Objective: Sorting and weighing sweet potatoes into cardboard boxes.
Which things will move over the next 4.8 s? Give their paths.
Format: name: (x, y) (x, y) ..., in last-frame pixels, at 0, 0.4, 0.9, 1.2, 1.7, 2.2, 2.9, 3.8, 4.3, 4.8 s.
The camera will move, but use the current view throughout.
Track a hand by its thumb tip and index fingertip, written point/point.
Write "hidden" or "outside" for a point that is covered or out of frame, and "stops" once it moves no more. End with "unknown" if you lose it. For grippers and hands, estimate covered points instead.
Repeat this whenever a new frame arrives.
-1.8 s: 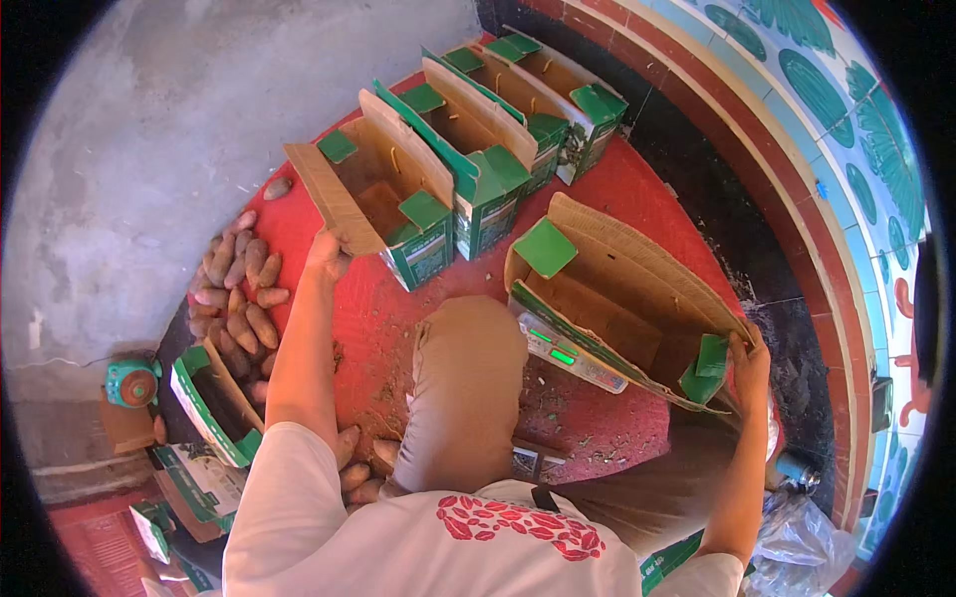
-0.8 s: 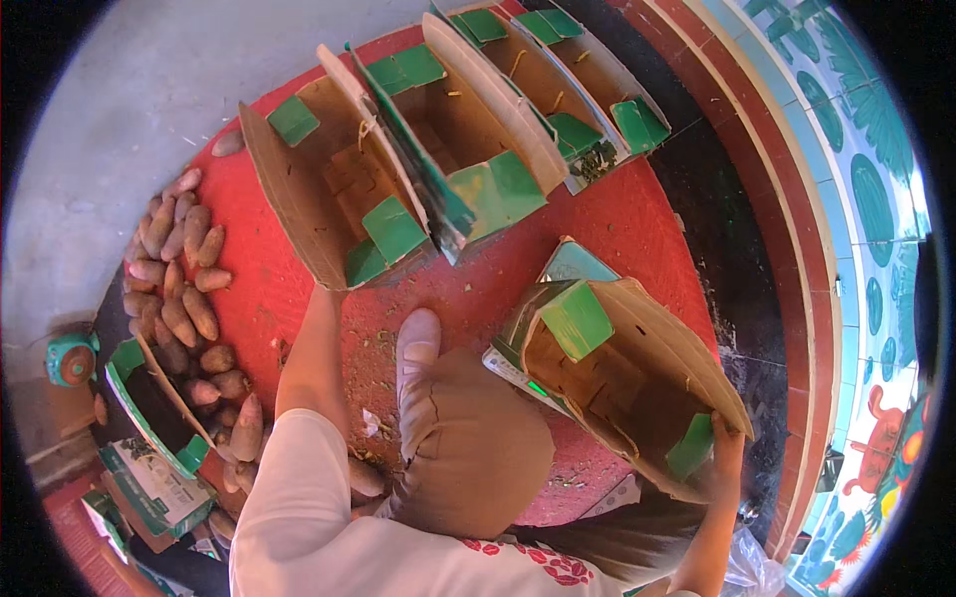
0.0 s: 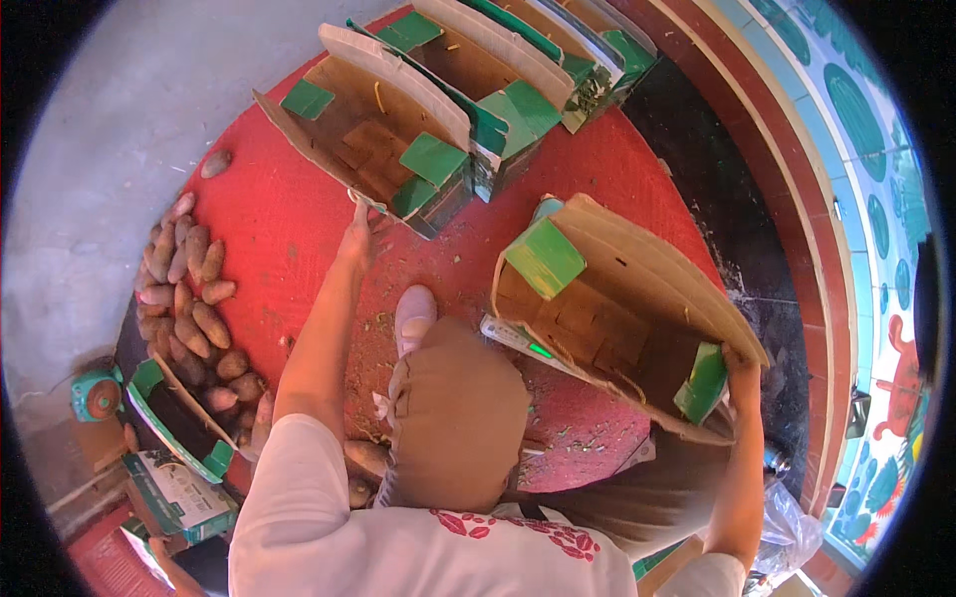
green cardboard box: (620, 321) (602, 282) (604, 270) (629, 317) (632, 302) (613, 298) (650, 293) stops
long pink-tipped sweet potato: (263, 421) (263, 421) (263, 421) (263, 421) (263, 421) (263, 421) (271, 419) (309, 391) (597, 579) (710, 470)
left hand: (370, 198)/(386, 209) (366, 270)/(378, 265) (312, 367)/(324, 357) (317, 378)/(328, 364) (339, 368)/(345, 359) (329, 427)/(323, 421) (285, 428)/(259, 412) (319, 405)/(301, 382) (492, 508)/(553, 486) (618, 435)/(700, 398)
right hand: (730, 346)/(733, 332) (718, 313)/(722, 300) (729, 304)/(734, 293) (747, 360)/(753, 341) (702, 386)/(714, 383) (702, 386)/(714, 362) (605, 444)/(612, 432) (593, 434)/(602, 430) (611, 549)/(679, 467) (703, 470)/(735, 418)

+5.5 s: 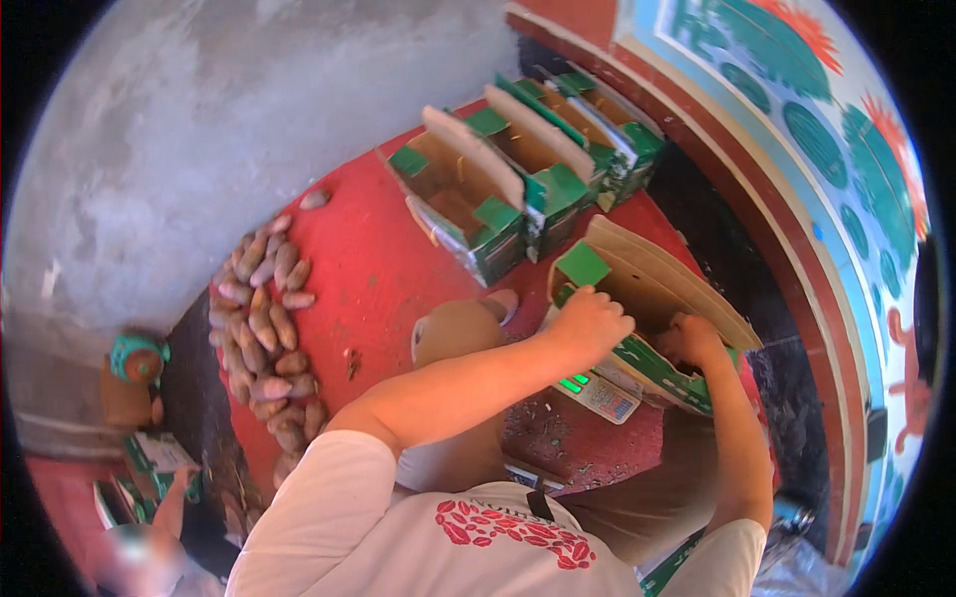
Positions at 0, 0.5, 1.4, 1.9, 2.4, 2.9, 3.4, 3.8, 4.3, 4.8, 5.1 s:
green cardboard box: (645, 316) (650, 314) (676, 320) (676, 320) (676, 320) (656, 318) (644, 314) (655, 302) (639, 296) (639, 282) (634, 294)
large tapered sweet potato: (346, 452) (346, 452) (348, 450) (350, 456) (356, 456) (364, 416) (443, 257) (624, 253) (667, 269) (658, 266) (647, 282)
left hand: (615, 332)/(614, 331) (631, 331)/(629, 330) (368, 452)/(357, 437) (355, 459)/(343, 446) (358, 468)/(346, 451) (371, 426)/(362, 419) (429, 290)/(416, 244) (597, 281)/(584, 222) (653, 284)/(641, 228) (656, 269)/(635, 231) (646, 290)/(630, 249)
right hand: (671, 346)/(678, 333) (680, 346)/(685, 340) (787, 384)/(797, 373) (784, 381)/(793, 373) (778, 393)/(788, 384) (737, 388)/(752, 372) (683, 374)/(696, 367) (683, 359)/(684, 353) (683, 359)/(682, 354) (686, 330)/(685, 326) (680, 356)/(679, 354)

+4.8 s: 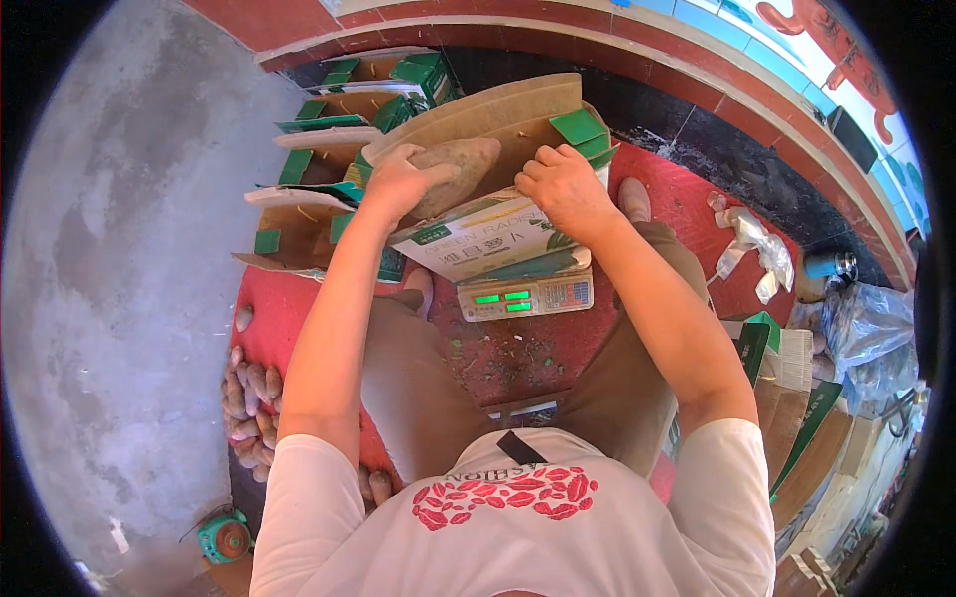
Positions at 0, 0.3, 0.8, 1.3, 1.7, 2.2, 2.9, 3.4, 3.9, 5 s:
large tapered sweet potato: (448, 173) (460, 192) hidden hidden hidden hidden hidden hidden hidden hidden
left hand: (457, 174)/(429, 157) (473, 196)/(443, 172) (458, 192)/(455, 175) (357, 385)/(353, 383) (412, 462)/(408, 462) (413, 461)/(413, 462) (411, 495)/(392, 494) (381, 503)/(364, 503) (308, 469)/(297, 469) (306, 468)/(288, 458)
right hand: (538, 197)/(535, 194) (553, 223)/(549, 222) (559, 220)/(555, 218) (550, 216)/(539, 191) (589, 177)/(587, 146) (667, 158)/(669, 137) (540, 246)/(533, 221) (298, 348)/(297, 341) (290, 396)/(295, 387) (307, 428)/(312, 421)

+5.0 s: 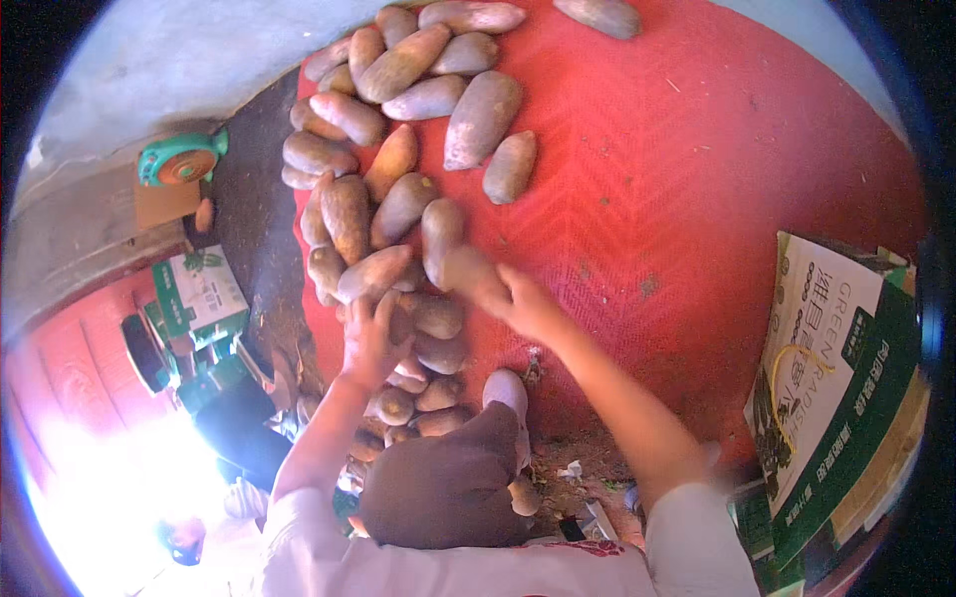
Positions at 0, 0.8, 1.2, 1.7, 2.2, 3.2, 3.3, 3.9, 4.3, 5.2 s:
oblong brown sweet potato: (441, 239) (462, 247) (468, 245) (394, 378) hidden hidden hidden hidden hidden hidden
stubby brown sweet potato: (403, 275) (414, 251) (392, 307) hidden hidden hidden hidden hidden hidden hidden
long russet sweet potato: (345, 216) (345, 216) (345, 216) (345, 216) (367, 215) hidden hidden hidden hidden hidden
dark brown sweet potato: (400, 209) (400, 209) (400, 209) (400, 209) (400, 209) (415, 210) (390, 247) hidden hidden hidden
orange sweet potato: (391, 161) (391, 161) (391, 161) (391, 161) (391, 161) (391, 161) (391, 161) (391, 161) (391, 161) (409, 209)
left hand: (408, 333)/(394, 291) (405, 272)/(405, 226) (393, 342)/(378, 302) (321, 419)/(298, 406) (384, 207)/(354, 178) (417, 247)/(395, 216) (392, 291)/(371, 258) (344, 278)/(309, 255) (342, 291)/(325, 274) (407, 234)/(397, 201)
right hand: (480, 293)/(490, 271) (465, 251)/(456, 234) (489, 236)/(482, 225) (424, 377)/(418, 339) (629, 228)/(652, 193) (628, 233)/(651, 198) stops

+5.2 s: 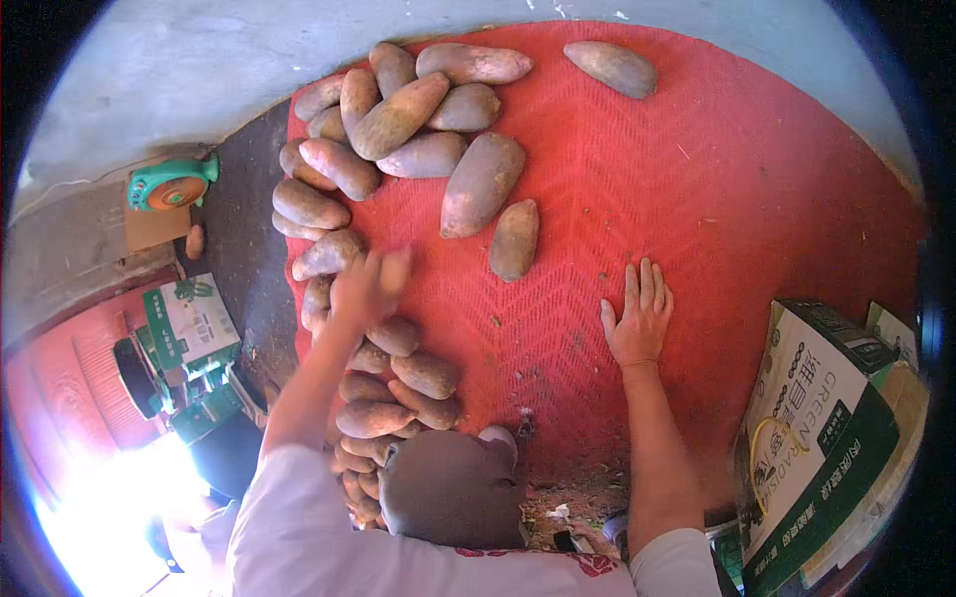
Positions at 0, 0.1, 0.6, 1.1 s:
orange sweet potato: (388, 278) (361, 340) hidden hidden
thick purplish sweet potato: (482, 184) (482, 184) (482, 184) (418, 293)
left hand: (386, 294)/(375, 259) (362, 367)/(348, 330) (419, 254)/(384, 217) (410, 328)/(394, 299)

